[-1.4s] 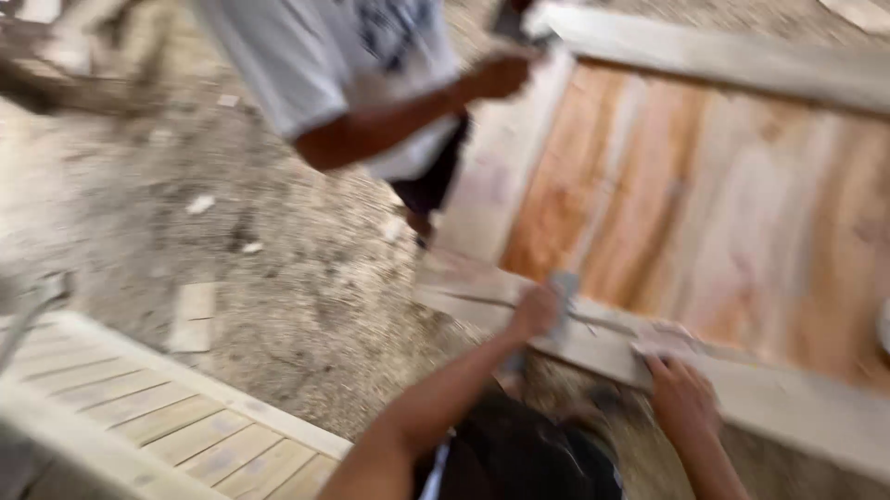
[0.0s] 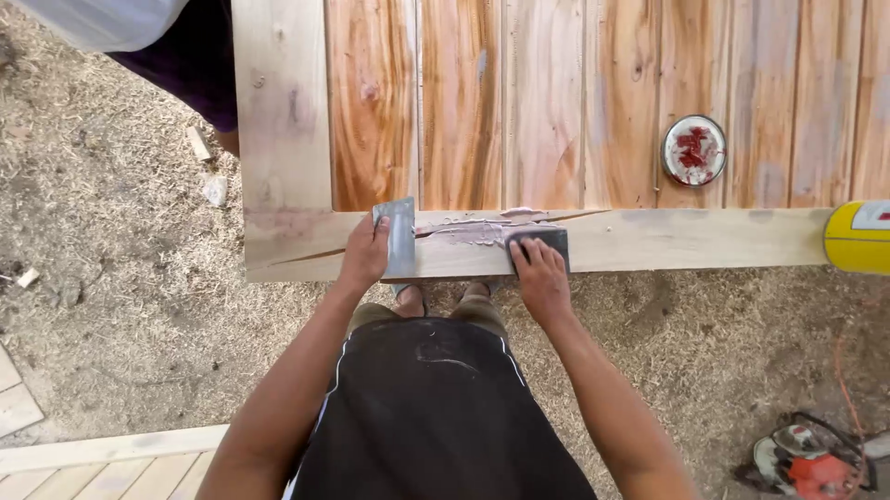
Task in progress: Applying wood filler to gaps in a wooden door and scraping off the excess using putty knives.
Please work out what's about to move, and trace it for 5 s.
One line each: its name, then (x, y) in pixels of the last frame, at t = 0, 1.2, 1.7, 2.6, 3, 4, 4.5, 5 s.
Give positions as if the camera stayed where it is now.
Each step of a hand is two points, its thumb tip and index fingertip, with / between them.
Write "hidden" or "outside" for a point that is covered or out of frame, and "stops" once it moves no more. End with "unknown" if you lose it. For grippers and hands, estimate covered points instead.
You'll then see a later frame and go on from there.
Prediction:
gray metal scraper plate: (396, 237) (336, 248) (293, 282) (136, 229) (133, 224) (126, 199) (260, 221) (287, 255)
small dark putty scraper: (538, 250) (481, 227) (377, 239) (354, 243) (332, 269) (414, 253) (540, 184) (526, 187)
left hand: (384, 218)/(392, 218) (312, 237)/(320, 231) (265, 277)/(277, 272) (101, 221)/(122, 235) (99, 215)/(119, 233) (83, 193)/(104, 184) (226, 216)/(233, 201) (253, 255)/(258, 248)
right hand: (528, 263)/(516, 238) (477, 235)/(486, 222) (378, 251)/(382, 240) (364, 258)/(362, 239) (329, 295)/(312, 271) (417, 263)/(408, 232) (546, 174)/(529, 177) (533, 178)/(515, 183)

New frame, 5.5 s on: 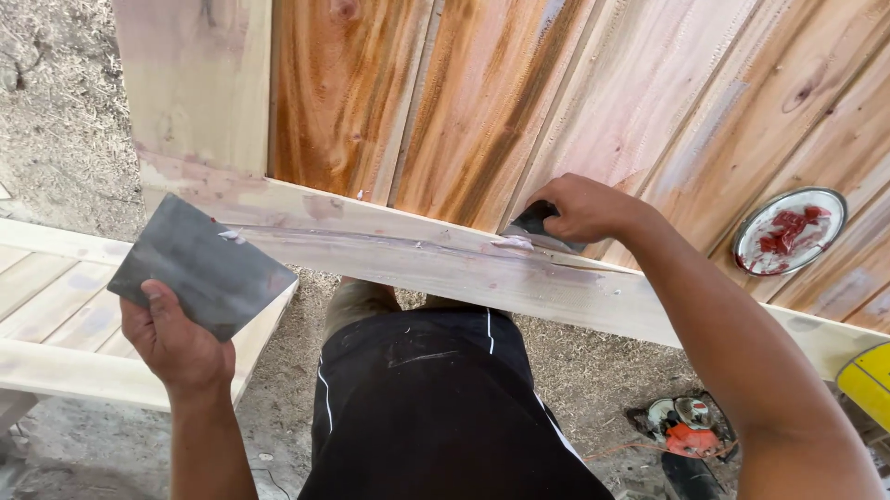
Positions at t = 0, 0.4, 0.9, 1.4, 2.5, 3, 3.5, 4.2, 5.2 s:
gray metal scraper plate: (202, 268) (193, 279) (155, 242) (52, 231) (94, 214) (154, 259) (97, 237) (85, 293) (133, 313)
small dark putty scraper: (542, 226) (529, 229) (529, 270) (556, 293) (607, 317) (613, 303) (661, 304) (628, 271) (605, 241)
left hand: (148, 279)/(158, 250) (138, 291)/(149, 260) (94, 249)/(121, 219) outside/(13, 207) outside/(35, 179) (64, 278)/(94, 228) (7, 273)/(21, 214) (13, 318)/(50, 271) (67, 358)/(71, 302)
right hand: (553, 223)/(530, 215) (550, 235)/(530, 228) (524, 287)/(514, 266) (544, 313)/(546, 285) (593, 332)/(593, 305) (592, 313)/(592, 284) (654, 310)/(655, 299) (638, 286)/(625, 265) (618, 242)/(593, 226)

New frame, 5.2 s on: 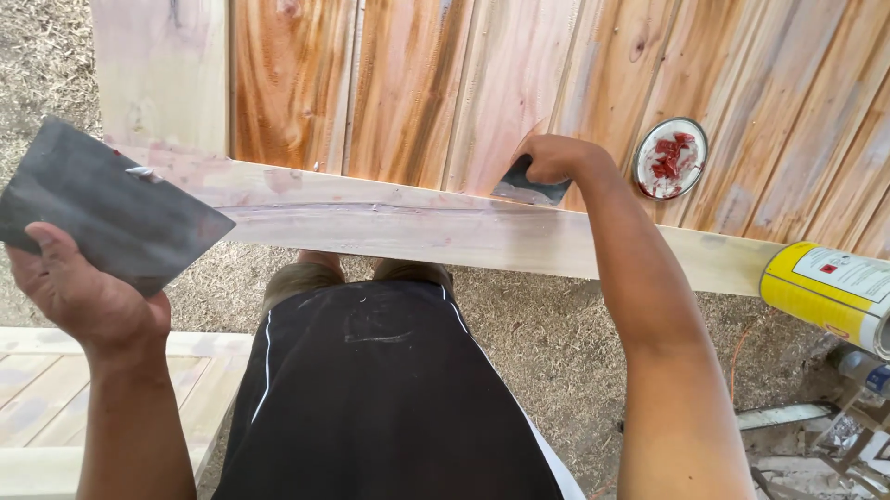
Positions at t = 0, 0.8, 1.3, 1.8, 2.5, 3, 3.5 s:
gray metal scraper plate: (108, 207) outside outside outside outside outside outside
small dark putty scraper: (531, 182) (477, 229) (492, 226) (566, 231) (238, 197) (351, 254) (366, 199)
left hand: (45, 233)/(50, 195) outside outside outside outside outside outside
right hand: (540, 177)/(519, 174) (497, 243)/(478, 226) (483, 237)/(477, 211) (562, 241)/(566, 232) (245, 215)/(255, 200) (334, 273)/(330, 242) (353, 214)/(367, 207)

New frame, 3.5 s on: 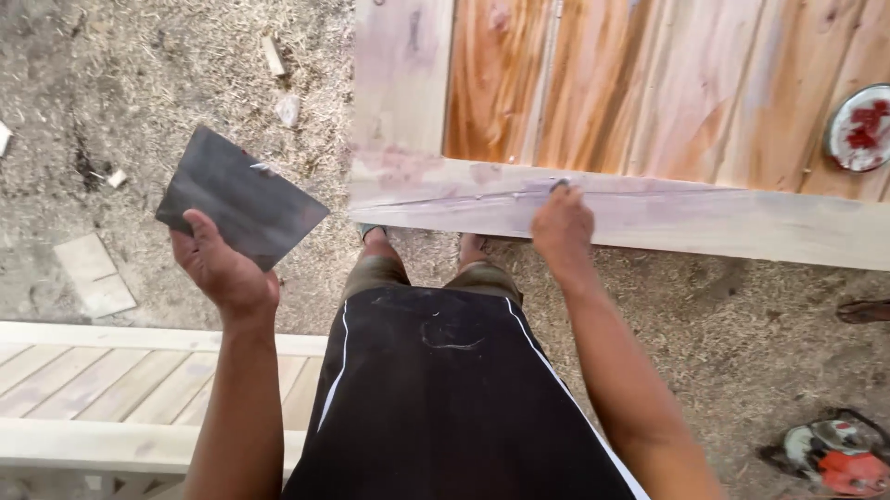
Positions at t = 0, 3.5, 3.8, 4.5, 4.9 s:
gray metal scraper plate: (238, 199) hidden (219, 281) (275, 171) (166, 166)
small dark putty scraper: (559, 189) (666, 154) (680, 158) (649, 237) (551, 235)
right hand: (549, 203)/(558, 197) (670, 154)/(654, 145) (689, 163)/(672, 154) (650, 246)/(646, 236) (549, 242)/(556, 234)

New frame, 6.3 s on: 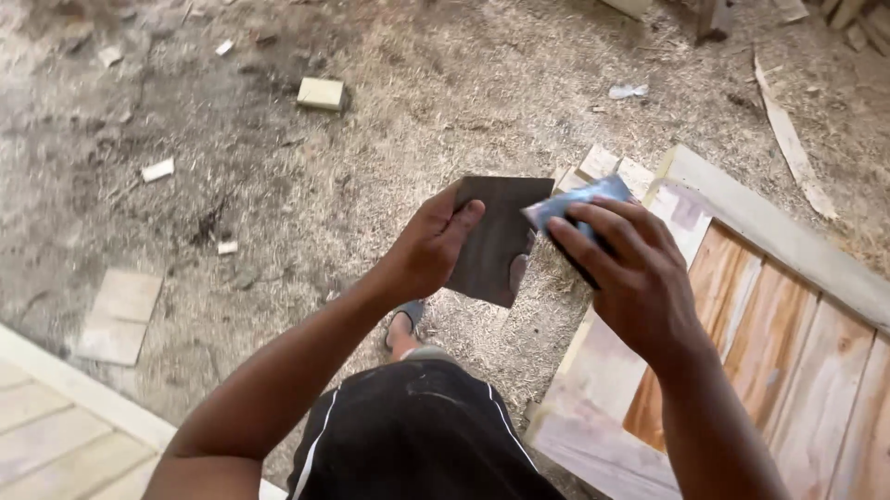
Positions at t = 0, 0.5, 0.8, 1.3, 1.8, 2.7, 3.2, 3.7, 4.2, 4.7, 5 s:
gray metal scraper plate: (495, 236) (462, 25) outside outside outside outside outside outside outside outside outside
small dark putty scraper: (578, 222) (507, 87) (507, 10) outside outside outside outside outside outside outside (655, 126)
left hand: (476, 193)/(493, 191) outside/(443, 9) outside outside outside outside outside outside outside outside/(867, 3) outside/(839, 8)
right hand: (590, 239)/(561, 211) (494, 123)/(464, 90) (513, 43)/(493, 13) outside outside outside outside outside outside outside (636, 123)/(669, 129)

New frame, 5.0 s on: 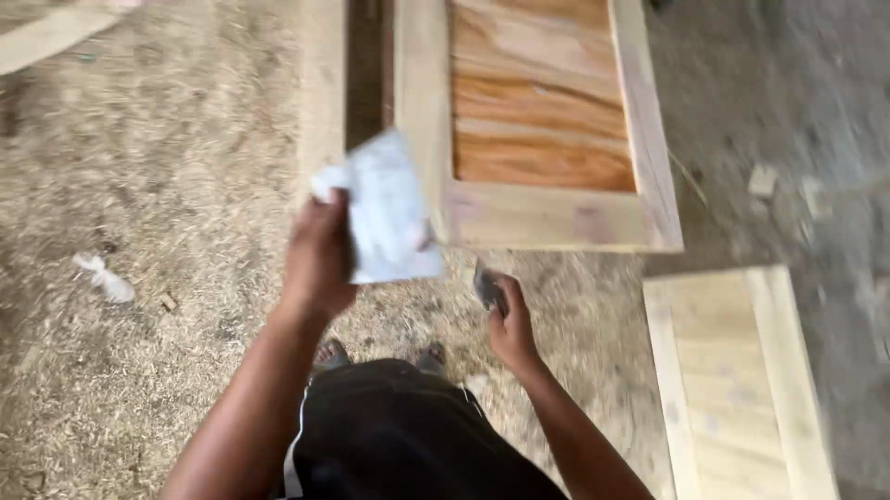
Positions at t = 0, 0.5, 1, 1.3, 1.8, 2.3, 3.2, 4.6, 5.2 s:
gray metal scraper plate: (381, 211) (366, 248) (422, 235) (387, 200) (202, 310) (214, 317) (173, 367) (464, 230) (320, 221)
small dark putty scraper: (488, 287) (489, 320) (511, 263) (501, 235) (455, 193) (460, 239) (465, 251) (637, 291) (480, 167)
left hand: (339, 190)/(363, 179) (353, 241)/(357, 234) (415, 225)/(420, 212) (374, 199)/(375, 187) (192, 322)/(167, 314) (201, 333)/(177, 328) (161, 380)/(140, 374) (450, 222)/(449, 206) (304, 224)/(290, 210)
right hand: (492, 307)/(494, 275) (499, 326)/(499, 304) (506, 296)/(466, 275) (499, 253)/(466, 243) (469, 190)/(450, 188) (479, 242)/(460, 231) (467, 268)/(453, 246) (642, 300)/(657, 277) (483, 160)/(480, 150)

